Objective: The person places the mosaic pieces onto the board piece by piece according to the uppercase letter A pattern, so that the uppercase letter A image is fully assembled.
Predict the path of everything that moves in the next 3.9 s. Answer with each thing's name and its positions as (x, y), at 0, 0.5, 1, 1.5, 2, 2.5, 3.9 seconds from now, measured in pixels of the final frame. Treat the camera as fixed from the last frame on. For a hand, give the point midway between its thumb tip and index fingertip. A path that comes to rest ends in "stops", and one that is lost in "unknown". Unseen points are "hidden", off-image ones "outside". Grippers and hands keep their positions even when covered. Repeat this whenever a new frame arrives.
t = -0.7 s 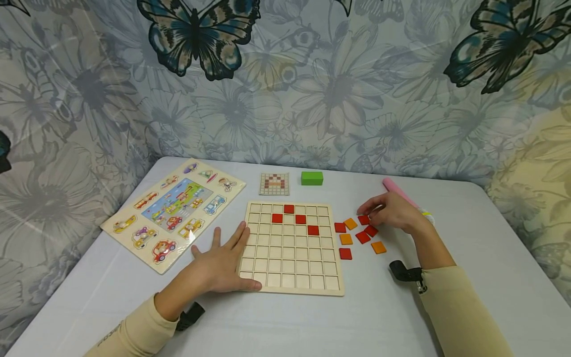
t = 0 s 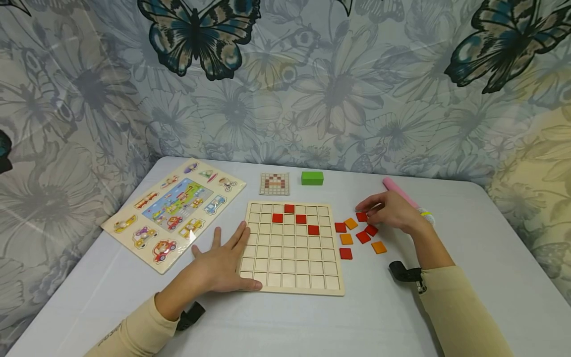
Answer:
red square mosaic tile: (361, 217) (360, 216) (358, 213) (348, 214) (327, 219) (306, 222) (266, 227)
right hand: (370, 216) (368, 217) (365, 216) (356, 216) (334, 220) (314, 223) (274, 229)

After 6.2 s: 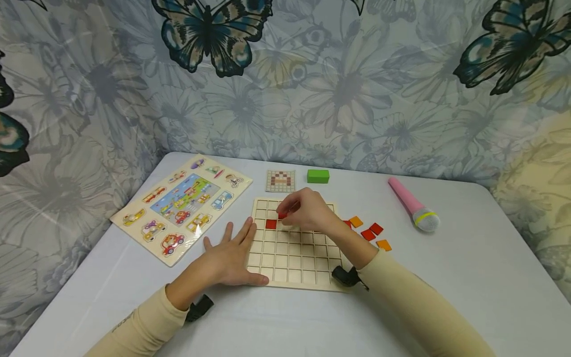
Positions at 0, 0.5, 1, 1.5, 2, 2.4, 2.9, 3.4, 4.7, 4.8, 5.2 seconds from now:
red square mosaic tile: (346, 224) (346, 224) (346, 224) (346, 224) (347, 223) (347, 223) (348, 220) (346, 219) (322, 236) stops
right hand: (289, 219) (330, 212) (354, 220) (355, 224) (358, 223) (357, 223) (357, 221) (355, 219) (331, 237) stops

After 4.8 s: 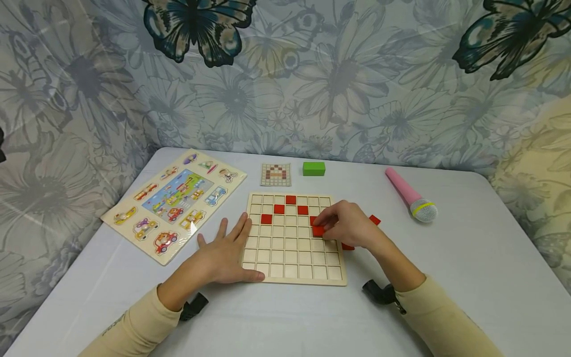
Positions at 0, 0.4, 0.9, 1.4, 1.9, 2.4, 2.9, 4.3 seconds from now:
red square mosaic tile: (348, 246) (348, 246) (348, 246) (348, 246) (348, 246) (348, 246) (347, 244) (337, 234)
right hand: (328, 232) (328, 232) (328, 233) (328, 232) (344, 233) (357, 243) (358, 245) (347, 237)

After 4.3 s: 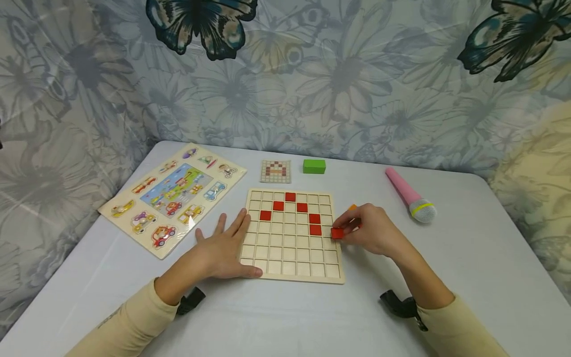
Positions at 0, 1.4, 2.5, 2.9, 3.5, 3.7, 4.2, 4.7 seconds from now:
red square mosaic tile: (337, 233) (273, 226) (265, 227) stops
right hand: (347, 236) (284, 227) (273, 230) (273, 230) (273, 230) (273, 230) (275, 229) (310, 218)

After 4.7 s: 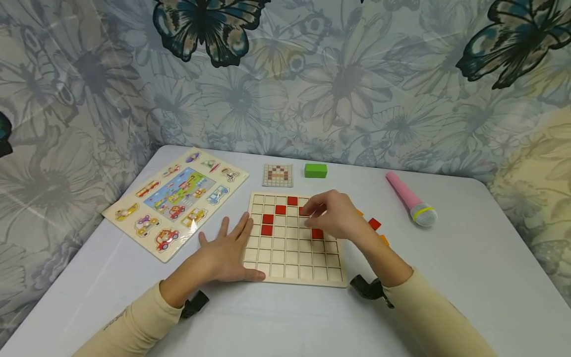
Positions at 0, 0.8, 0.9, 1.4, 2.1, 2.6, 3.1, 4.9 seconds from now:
red square mosaic tile: (374, 224) (374, 224) (374, 224) (375, 224) (376, 224) (375, 222) (374, 219) (346, 228)
right hand: (312, 221) (379, 215) (381, 216) (383, 226) (383, 227) (384, 225) (384, 221) (353, 229)

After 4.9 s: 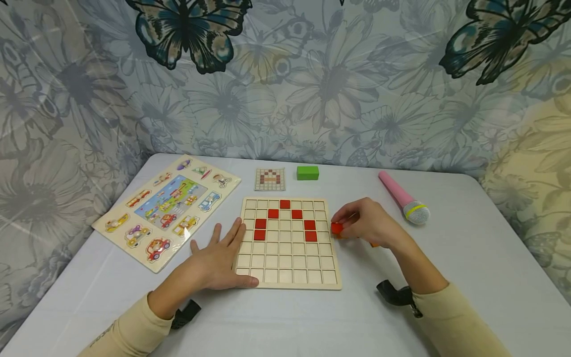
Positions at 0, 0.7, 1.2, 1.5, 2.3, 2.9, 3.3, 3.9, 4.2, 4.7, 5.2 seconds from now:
red square mosaic tile: (337, 229) (320, 239) (315, 246) stops
right hand: (345, 230) (329, 241) (326, 247) (325, 249) (322, 251) (334, 233) (348, 224) (364, 229) stops

